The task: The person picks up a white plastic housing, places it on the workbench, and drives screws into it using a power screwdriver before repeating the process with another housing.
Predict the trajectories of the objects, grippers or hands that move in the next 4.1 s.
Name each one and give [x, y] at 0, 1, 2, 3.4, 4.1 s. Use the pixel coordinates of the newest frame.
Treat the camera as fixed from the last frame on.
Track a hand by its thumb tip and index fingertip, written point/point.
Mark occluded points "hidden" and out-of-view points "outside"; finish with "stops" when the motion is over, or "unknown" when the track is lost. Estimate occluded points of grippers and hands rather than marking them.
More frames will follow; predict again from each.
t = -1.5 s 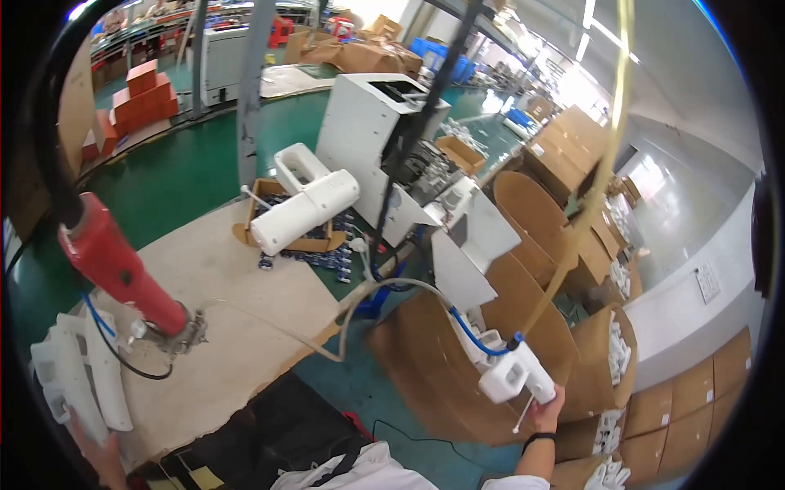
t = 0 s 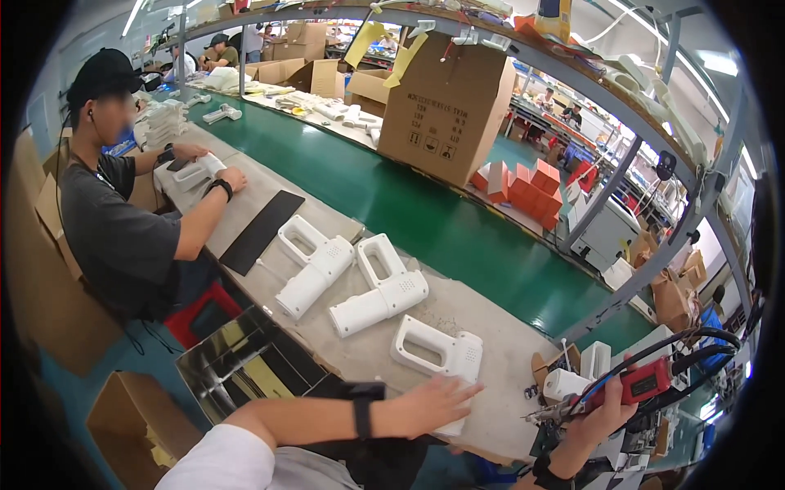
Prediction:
red power screwdriver: [626, 387] [578, 370] [573, 380] [528, 330] [571, 360]
white plastic housing: [449, 364] [427, 362] [428, 362] [438, 381] [446, 374]
left hand: [424, 432]/[469, 405] [466, 401]/[465, 375] [463, 396]/[467, 372] [441, 397]/[441, 358] [446, 385]/[444, 349]
right hand: [619, 377]/[636, 365] [576, 334]/[580, 336] [560, 349]/[572, 349] [531, 306]/[533, 308] [544, 327]/[547, 325]

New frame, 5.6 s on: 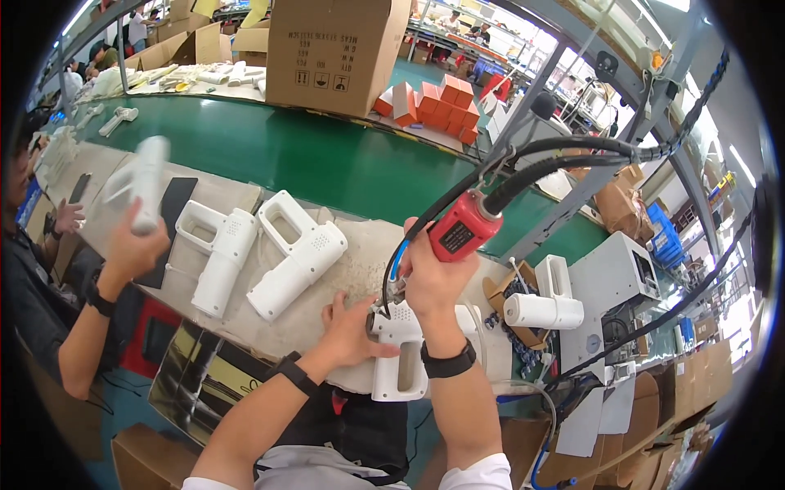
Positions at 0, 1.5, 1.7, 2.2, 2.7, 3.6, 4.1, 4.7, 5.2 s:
red power screwdriver: [454, 235] [493, 267] [464, 265] [566, 305] [558, 305] [535, 298] [469, 294] [553, 270] [553, 270]
white plastic housing: [407, 337] [414, 326] [416, 330] [415, 286] [417, 284] [416, 282] [415, 279] [363, 333] [416, 445]
left hand: [394, 350]/[371, 297] [403, 355]/[376, 288] [408, 365]/[381, 302] [396, 321]/[371, 269] [398, 320]/[374, 272] [401, 322]/[377, 273] [398, 322]/[377, 275] [324, 377]/[305, 315] [257, 371]/[232, 307]
right hand: [417, 224]/[417, 227] [458, 259]/[467, 254] [433, 260]/[434, 265] [536, 293]/[536, 289] [529, 288]/[529, 284] [494, 284]/[488, 279] [423, 287]/[435, 285] [494, 385]/[524, 367] [470, 474]/[461, 452]

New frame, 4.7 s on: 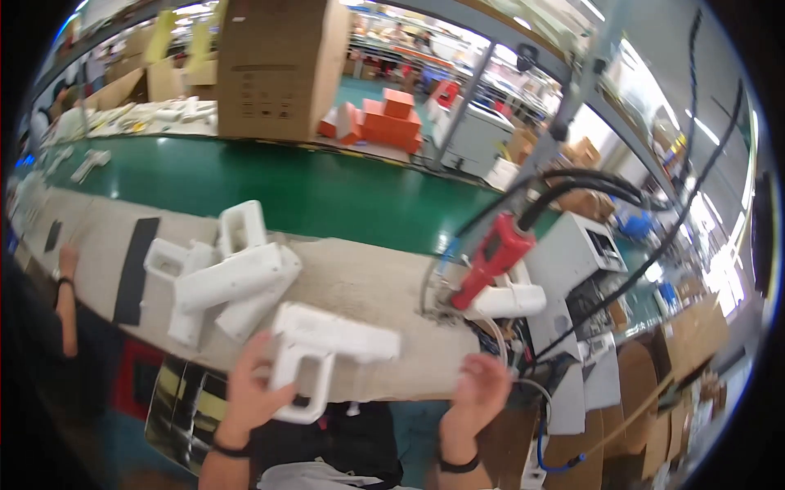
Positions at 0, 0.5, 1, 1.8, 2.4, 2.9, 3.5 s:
red power screwdriver: [491, 260] [491, 260] [491, 260] [439, 213] [558, 308] [556, 300] [515, 277]
white plastic housing: [324, 345] [398, 446] [543, 489] hidden hidden hidden hidden
white plastic housing: [233, 269] [233, 269] [233, 269] [239, 272] [358, 346] [346, 327] [342, 329]
left hand: [295, 390]/[269, 336] [231, 388]/[200, 333] [159, 318]/[150, 276] [211, 322]/[197, 281] [366, 424]/[378, 387] [382, 354]/[378, 327] [392, 349]/[384, 330]
right hand: [453, 376]/[480, 355] [458, 466]/[447, 447] outside [403, 237]/[439, 212] [536, 302]/[541, 277] [536, 299]/[531, 288] [478, 265]/[486, 255]

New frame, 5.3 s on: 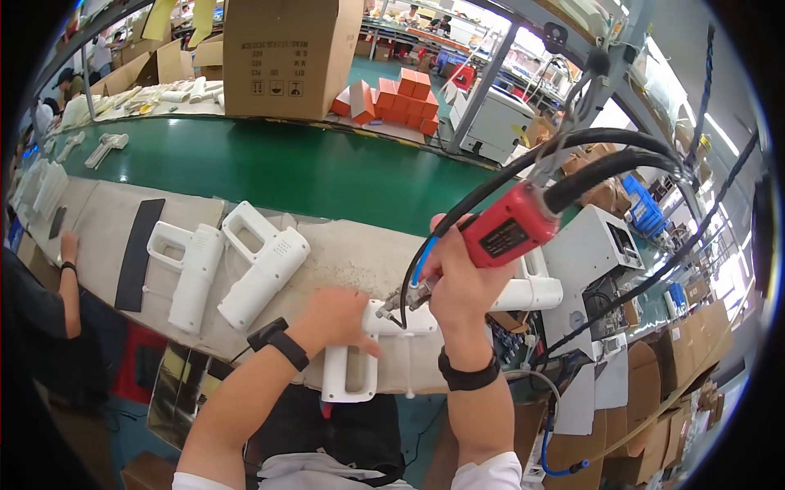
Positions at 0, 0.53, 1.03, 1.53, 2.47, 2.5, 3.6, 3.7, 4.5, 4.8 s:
red power screwdriver: [493, 236] [437, 228] [471, 258] [490, 252] [429, 214] [426, 213] [404, 255] [454, 255] [534, 268] [518, 284]
white plastic housing: [368, 328] [368, 335] [376, 320] [376, 319] [387, 331] [387, 331] [390, 321] [389, 313] [393, 287] [385, 278]
left hand: [376, 351]/[355, 308] [380, 355]/[359, 308] [378, 330]/[364, 295] [384, 340]/[366, 294] [366, 347]/[345, 297] [366, 347]/[345, 297] [378, 347]/[347, 285] [378, 346]/[344, 287] [378, 333]/[343, 280] [369, 319]/[337, 267]
right hand: [456, 225]/[455, 219] [402, 229]/[402, 227] [427, 252]/[432, 244] [453, 245]/[450, 242] [383, 207]/[380, 212] [382, 207]/[377, 212] [370, 250]/[377, 243] [406, 246]/[415, 235] [472, 251]/[473, 242] [477, 269]/[474, 264]

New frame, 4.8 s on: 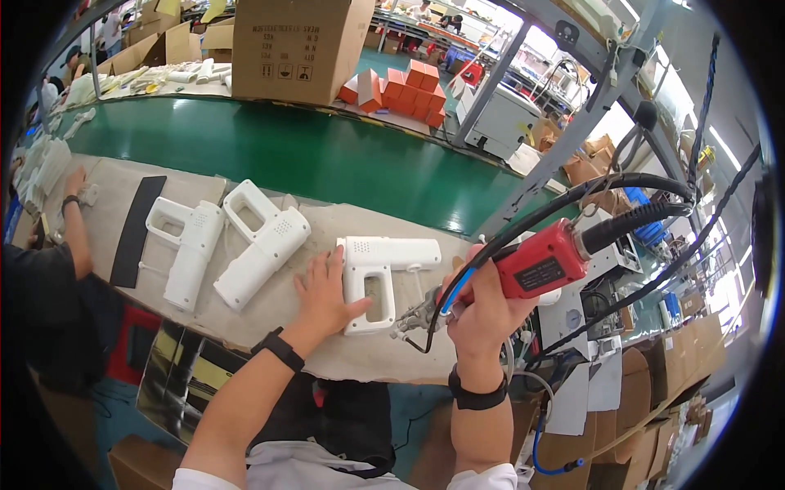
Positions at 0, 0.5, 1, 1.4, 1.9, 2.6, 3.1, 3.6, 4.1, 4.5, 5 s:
red power screwdriver: [521, 269] [538, 277] [432, 261] [545, 245] [467, 246] [467, 246] [467, 246] [493, 220] [450, 215] [508, 241] [437, 244]
white plastic housing: [383, 266] [382, 262] [387, 260] [382, 268] [310, 392] [531, 477] hidden hidden hidden hidden hidden
white plastic housing: [263, 249] [263, 249] [263, 249] [263, 249] [263, 249] [247, 264] [299, 263] [310, 295] stops
left hand: [366, 305]/[337, 250] [366, 304]/[341, 255] [367, 301]/[345, 255] [352, 303]/[330, 252] [265, 416]/[253, 339] [222, 304]/[220, 268] [325, 315]/[345, 272] [357, 318]/[346, 293] [357, 319]/[347, 293] [359, 315]/[351, 287] [341, 323]/[338, 273]
right hand: [481, 253]/[478, 248] [467, 260]/[473, 249] [389, 253]/[399, 243] [494, 232]/[494, 219] [388, 420]/[388, 390] outside [447, 332]/[511, 283] [452, 207]/[458, 198] [420, 205]/[416, 209] [450, 218]/[454, 220] [406, 239]/[417, 232]

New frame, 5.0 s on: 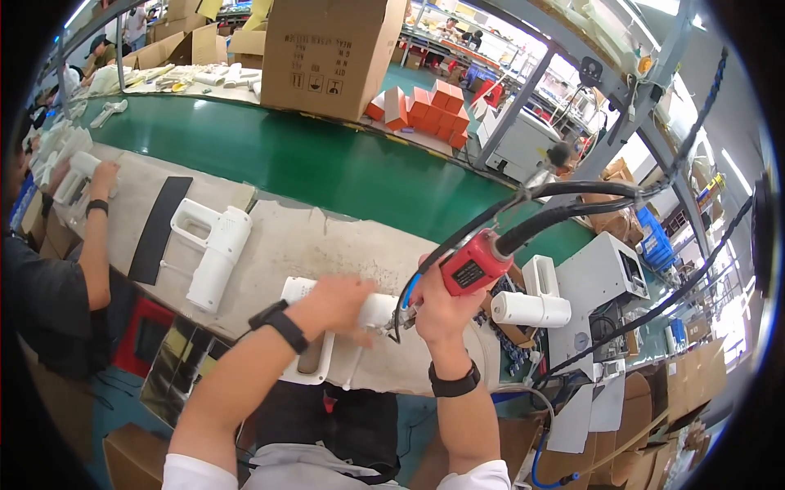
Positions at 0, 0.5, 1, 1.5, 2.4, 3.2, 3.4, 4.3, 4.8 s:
red power screwdriver: [466, 267] [488, 227] [447, 225] [490, 253] [473, 220] [483, 243] [450, 243] [463, 259] [531, 279]
white plastic housing: [331, 309] [369, 323] [373, 326] [379, 312] [398, 330] [400, 317] [399, 319] [404, 317] [398, 275]
left hand: [363, 335]/[363, 287] [372, 345]/[358, 300] [381, 349]/[366, 300] [385, 333]/[371, 292] [388, 342]/[375, 309] [393, 343]/[370, 284] [394, 344]/[370, 282] [401, 349]/[373, 289] [384, 307]/[359, 253]
right hand: [436, 260]/[446, 254] [456, 210]/[452, 210] [416, 220]/[414, 220] [452, 241]/[449, 241] [441, 206]/[435, 210] [445, 227]/[447, 226] [421, 236]/[422, 236] [428, 252]/[429, 249] [496, 258]/[491, 259]

